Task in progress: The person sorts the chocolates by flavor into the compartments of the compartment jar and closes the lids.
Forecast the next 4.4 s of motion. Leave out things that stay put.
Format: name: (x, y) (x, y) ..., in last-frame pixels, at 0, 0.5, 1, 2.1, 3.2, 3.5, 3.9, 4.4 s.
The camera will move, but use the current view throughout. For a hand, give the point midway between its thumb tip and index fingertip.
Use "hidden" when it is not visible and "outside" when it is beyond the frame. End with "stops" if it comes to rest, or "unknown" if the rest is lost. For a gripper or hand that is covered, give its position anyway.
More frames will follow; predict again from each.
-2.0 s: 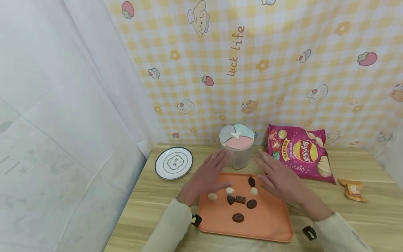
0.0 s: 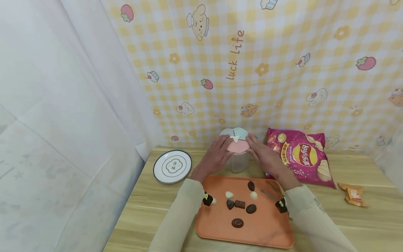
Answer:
metal tongs: (271, 192) (271, 192) (271, 192) (271, 192) (279, 197) (278, 196) (271, 197) (261, 207)
left hand: (231, 147) (232, 147) (231, 146) (229, 140) stops
right hand: (246, 144) (246, 144) (246, 143) (288, 203) (290, 208) (290, 206) (280, 206) (269, 211)

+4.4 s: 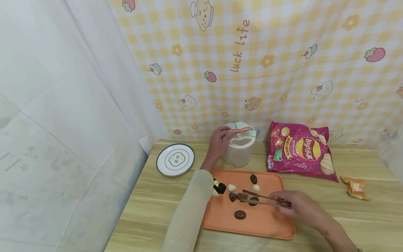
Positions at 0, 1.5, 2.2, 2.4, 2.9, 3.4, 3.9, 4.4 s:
metal tongs: (266, 200) (262, 201) (266, 194) (266, 193) (265, 196) (264, 195) (269, 178) (267, 160)
rectangular brown chocolate: (242, 197) (242, 197) (247, 191) (246, 192) (246, 194) (245, 192) (248, 173) (246, 152)
right hand: (271, 204) (270, 206) (274, 198) (273, 199) (272, 200) (273, 199) (280, 183) (277, 165)

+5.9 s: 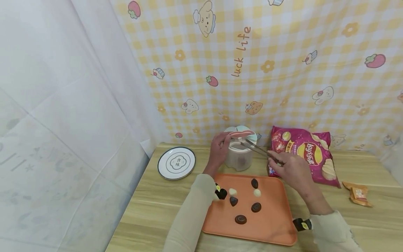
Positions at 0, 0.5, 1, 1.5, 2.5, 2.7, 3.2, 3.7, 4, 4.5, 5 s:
metal tongs: (261, 150) (263, 152) (270, 172) (266, 196) (261, 216) (261, 216) (261, 216) (261, 216) (262, 216) (263, 205) (266, 183)
oval dark chocolate: (241, 219) (241, 219) (241, 219) (241, 219) (241, 219) (241, 219) (241, 219) (240, 220) (241, 219) (240, 206) (242, 179)
right hand: (269, 158) (270, 159) (276, 177) (272, 199) (268, 217) (268, 219) (269, 219) (269, 220) (269, 220) (271, 210) (274, 189)

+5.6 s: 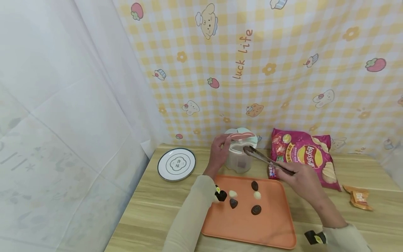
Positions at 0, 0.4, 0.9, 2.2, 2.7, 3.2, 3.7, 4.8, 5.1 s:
metal tongs: (269, 161) (265, 153) (262, 154) (261, 156) (261, 156) (269, 163) (274, 180) (286, 200) (287, 201)
oval dark chocolate: (248, 150) (247, 142) (245, 145) (244, 148) (241, 166) stops
right hand: (276, 169) (271, 161) (268, 162) (268, 163) (268, 164) (274, 171) (280, 188) (294, 205) (295, 208)

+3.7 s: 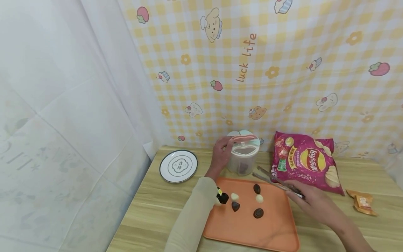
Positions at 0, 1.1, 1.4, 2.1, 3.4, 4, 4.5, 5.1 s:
metal tongs: (277, 183) (289, 203) (290, 205) (291, 205) (283, 206) stops
right hand: (283, 191) (297, 208) (298, 211) (299, 213) (267, 142) (255, 137) (254, 138) (255, 141)

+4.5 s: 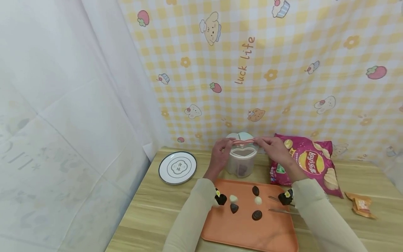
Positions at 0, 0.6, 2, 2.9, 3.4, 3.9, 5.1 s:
left hand: (233, 142) (233, 146) (235, 149) stops
right hand: (253, 140) (254, 142) (254, 149) (254, 150) (256, 140) (254, 140) (256, 146)

